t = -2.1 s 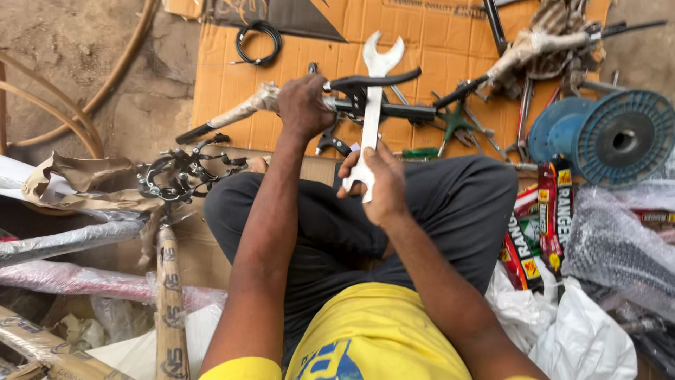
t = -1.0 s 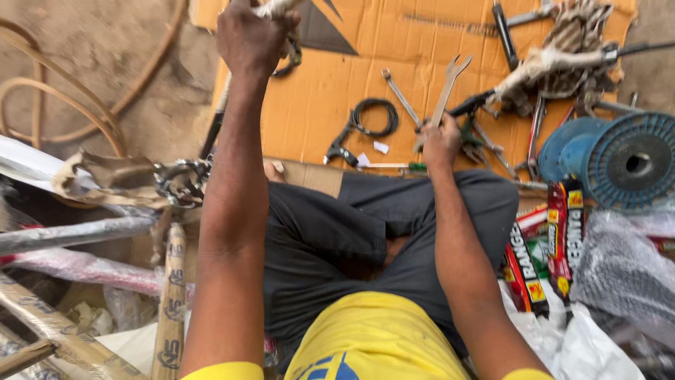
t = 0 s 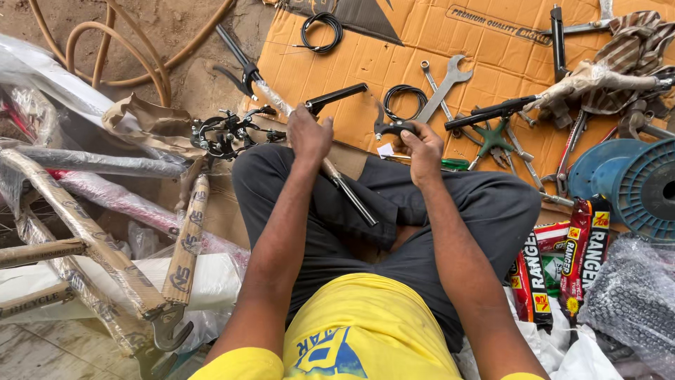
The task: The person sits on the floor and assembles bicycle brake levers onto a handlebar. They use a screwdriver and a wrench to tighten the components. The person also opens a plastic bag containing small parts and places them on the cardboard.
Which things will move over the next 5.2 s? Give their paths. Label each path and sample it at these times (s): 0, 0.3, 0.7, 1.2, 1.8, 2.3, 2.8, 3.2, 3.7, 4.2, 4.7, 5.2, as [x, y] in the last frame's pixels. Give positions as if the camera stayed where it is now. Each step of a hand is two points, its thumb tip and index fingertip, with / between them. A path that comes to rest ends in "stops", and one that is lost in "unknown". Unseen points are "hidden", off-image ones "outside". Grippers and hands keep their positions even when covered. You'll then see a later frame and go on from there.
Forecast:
paper-wrapped bicycle handlebar: [298, 121] [306, 122] [306, 122] [306, 122] [306, 122] [306, 122] [306, 122] [306, 122] [306, 122] [306, 122] [309, 124] [359, 137]
black brake lever: [388, 126] [374, 114] [366, 120] [368, 120] [356, 118] [368, 114] [368, 114] [374, 115] [363, 107] [371, 97] [455, 111] [566, 152]
green-handled screwdriver: [445, 163] [445, 163] [445, 163] [426, 159] [422, 159] [397, 183] [394, 182] [393, 187] [401, 167] [456, 123] [449, 141] [442, 158]
left hand: [328, 115]/[299, 102] [369, 146]/[365, 134] [366, 135]/[362, 124] [352, 123]/[364, 136] [334, 118]/[347, 125] [344, 114]/[348, 125] [348, 115]/[352, 126] [355, 116]/[356, 126] [346, 117]/[348, 128] [368, 108]/[368, 114] [366, 235]/[368, 208] [447, 159]/[438, 152]
right hand: [405, 131]/[404, 124] [389, 139]/[393, 124] [374, 150]/[372, 143] [419, 159]/[423, 152] [406, 176]/[415, 158] [397, 200]/[402, 179] [395, 197]/[398, 181] [398, 195]/[386, 187] [406, 180]/[416, 166] [418, 135]/[422, 128] [434, 130]/[427, 113] [524, 145]/[505, 151]

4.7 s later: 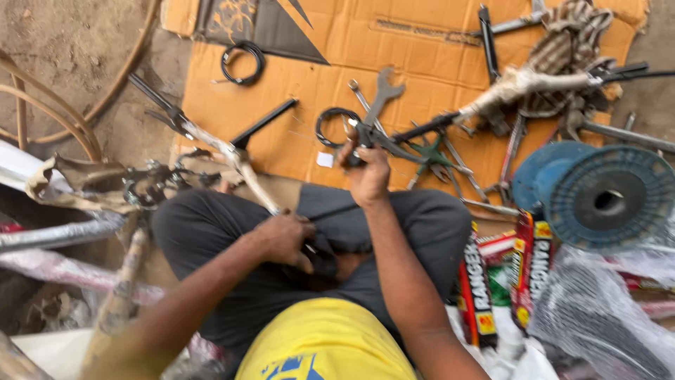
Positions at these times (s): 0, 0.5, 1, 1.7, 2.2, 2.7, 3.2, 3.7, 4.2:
paper-wrapped bicycle handlebar: [236, 158] [269, 178] [281, 159] [262, 138] [257, 120] [261, 132] [260, 136] [256, 147] [259, 136]
black brake lever: [369, 137] [451, 168] [417, 125] [382, 92] [381, 108] [379, 80] [373, 162] [375, 139] [352, 72]
green-handled screwdriver: [384, 157] [381, 175] stops
left hand: [309, 269]/[310, 239] [367, 191]/[358, 183] [363, 150]/[347, 146] [342, 143]/[332, 140] [349, 145]/[333, 131] [333, 146]/[335, 134] [342, 144]/[333, 135] [338, 147]/[338, 135] [330, 109]/[326, 101]
right hand: [362, 152]/[353, 135] [442, 166]/[426, 174] [395, 134]/[394, 139] [346, 126]/[358, 132] [355, 119]/[357, 119] [351, 107]/[355, 128] [367, 152]/[364, 137] [353, 147]/[345, 135] [338, 90]/[344, 86]

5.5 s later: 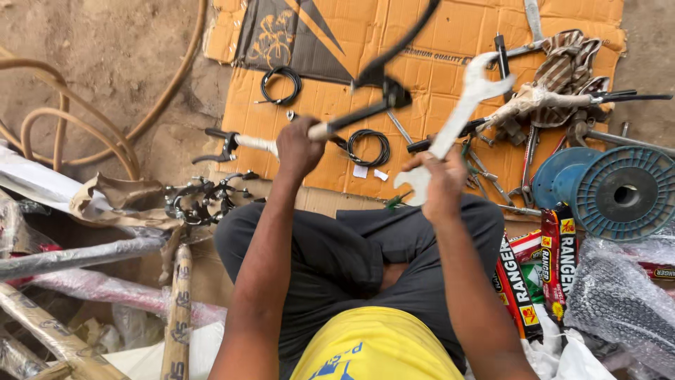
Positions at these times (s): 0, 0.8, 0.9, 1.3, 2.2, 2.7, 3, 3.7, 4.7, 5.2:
paper-wrapped bicycle handlebar: [290, 142] [293, 150] [294, 152] [295, 157] [291, 135] [292, 150] [291, 141] [291, 137] [292, 144] [286, 140]
large flat open-ended wrench: [454, 127] [509, 155] [602, 245] [593, 209] [373, 124] [396, 145] [363, 140] [349, 135] [395, 134] [334, 135]
black brake lever: [382, 80] [389, 108] [389, 108] [380, 110] [361, 82] [355, 101] [350, 92] [345, 85] [344, 96] [334, 93]
left hand: [325, 128]/[321, 125] [328, 146]/[327, 143] [329, 145]/[326, 143] [326, 140]/[322, 140] [329, 132]/[323, 127] [326, 132]/[319, 119] [327, 127]/[322, 120] stops
right hand: [425, 154]/[431, 137] [507, 208]/[455, 169] [507, 229]/[491, 183] [547, 217]/[491, 206] [447, 166]/[422, 169] [423, 162]/[396, 189] [390, 145]/[351, 150] [381, 135]/[348, 164] [387, 155]/[362, 160] [356, 142]/[314, 155]

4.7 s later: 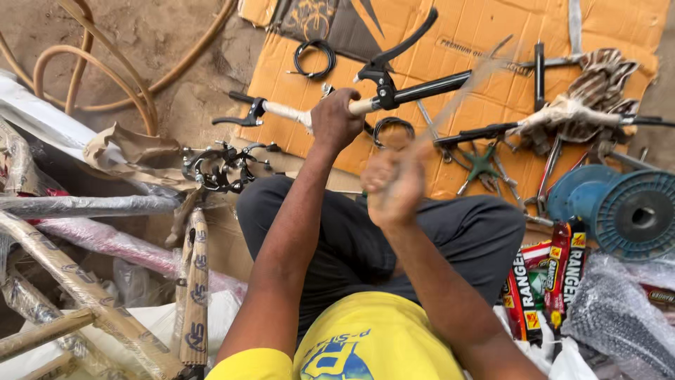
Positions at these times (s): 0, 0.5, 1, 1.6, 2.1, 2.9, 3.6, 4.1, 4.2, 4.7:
paper-wrapped bicycle handlebar: [319, 117] [313, 111] [315, 112] [392, 133] [418, 127] [417, 113] [423, 153] [420, 164] [414, 147] [419, 139]
large flat open-ended wrench: [443, 116] [384, 108] [449, 168] hidden hidden [422, 137] stops
black brake lever: [380, 74] [371, 70] [364, 63] [340, 81] [335, 139] [520, 64] [523, 174] [517, 193] [513, 167] [521, 154]
left hand: [357, 106]/[354, 93] [358, 101]/[353, 93] [357, 96]/[355, 92] [353, 88]/[349, 82] [381, 153]/[355, 116] [312, 114]/[321, 109] [345, 143]/[334, 141] [332, 114]/[323, 139] [326, 115]/[316, 136] [353, 117]/[317, 131]
right hand: [428, 137]/[400, 140] [400, 120]/[354, 127] [439, 186]/[422, 184] [430, 132]/[387, 142] [416, 131]/[409, 135] [406, 133]/[425, 124] [410, 153]/[403, 149] [399, 157]/[403, 153] [395, 155]/[396, 152] [436, 134]/[413, 140]

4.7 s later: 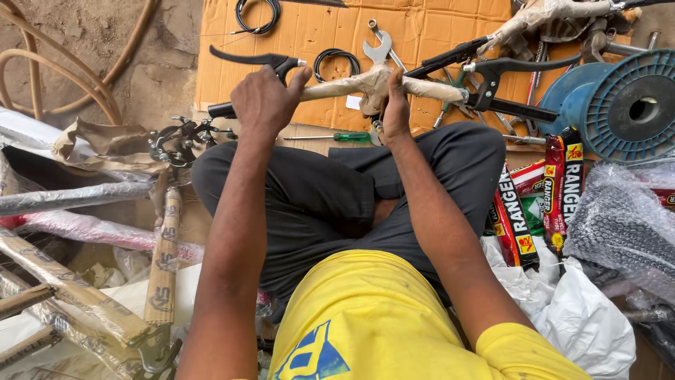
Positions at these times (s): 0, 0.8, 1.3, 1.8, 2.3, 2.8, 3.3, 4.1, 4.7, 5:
paper-wrapped bicycle handlebar: [378, 82] outside outside stops
black brake lever: [488, 76] hidden hidden hidden hidden hidden hidden hidden hidden outside
tied white sack: [522, 283] [522, 283] [522, 283] [522, 283] [566, 308] [526, 290] [581, 300] [312, 83] [279, 93] [278, 92]
coiled black brake cable: [336, 66] [336, 66] [336, 66] [336, 66] [336, 66] [336, 66] [336, 66] [336, 66] [336, 66] [325, 42]
left hand: [305, 73]/[275, 95] outside [589, 104]/[597, 85] [593, 250]/[599, 240] [520, 277]/[556, 263] [541, 240]/[540, 232] [564, 270]/[556, 252] [267, 97]/[286, 80] [285, 48]/[275, 42] [307, 69]/[301, 71]
right hand: [396, 74]/[378, 87] [512, 4]/outside [596, 96]/[597, 91] [635, 260]/[666, 257] [615, 318]/[632, 340] [493, 281]/[505, 284] [595, 337]/[576, 330] [355, 85]/[352, 102] [321, 68]/[317, 61] [304, 57]/[319, 41]

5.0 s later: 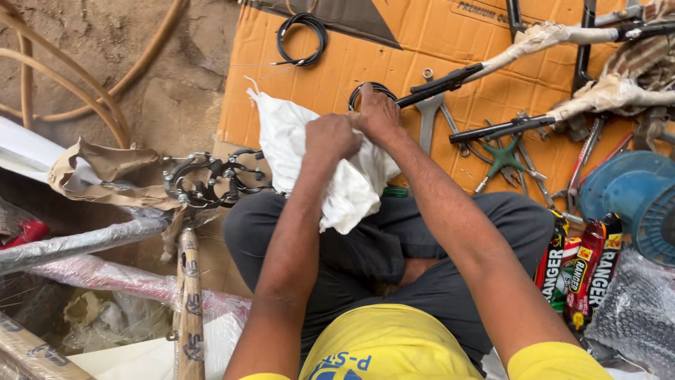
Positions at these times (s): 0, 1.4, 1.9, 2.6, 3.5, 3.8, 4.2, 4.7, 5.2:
tied white sack: [322, 158] [354, 182] [363, 160] [369, 162] [373, 194] [379, 207] [383, 183] [372, 160] [377, 171]
coiled black brake cable: [372, 102] [588, 178] stops
left hand: [353, 134]/[345, 132] [359, 228]/[335, 178] [321, 130]/[322, 130] [355, 190]/[349, 182] [360, 241]/[356, 224] [389, 240]/[370, 218] [407, 177]/[395, 168] [402, 168]/[400, 168] [412, 166]/[403, 165]
right hand: [348, 116]/[365, 100] [549, 148]/[566, 140] [373, 201]/[386, 181] [375, 186]/[364, 177] [371, 237]/[372, 231] [375, 209]/[376, 218] [539, 60]/[545, 66] unknown

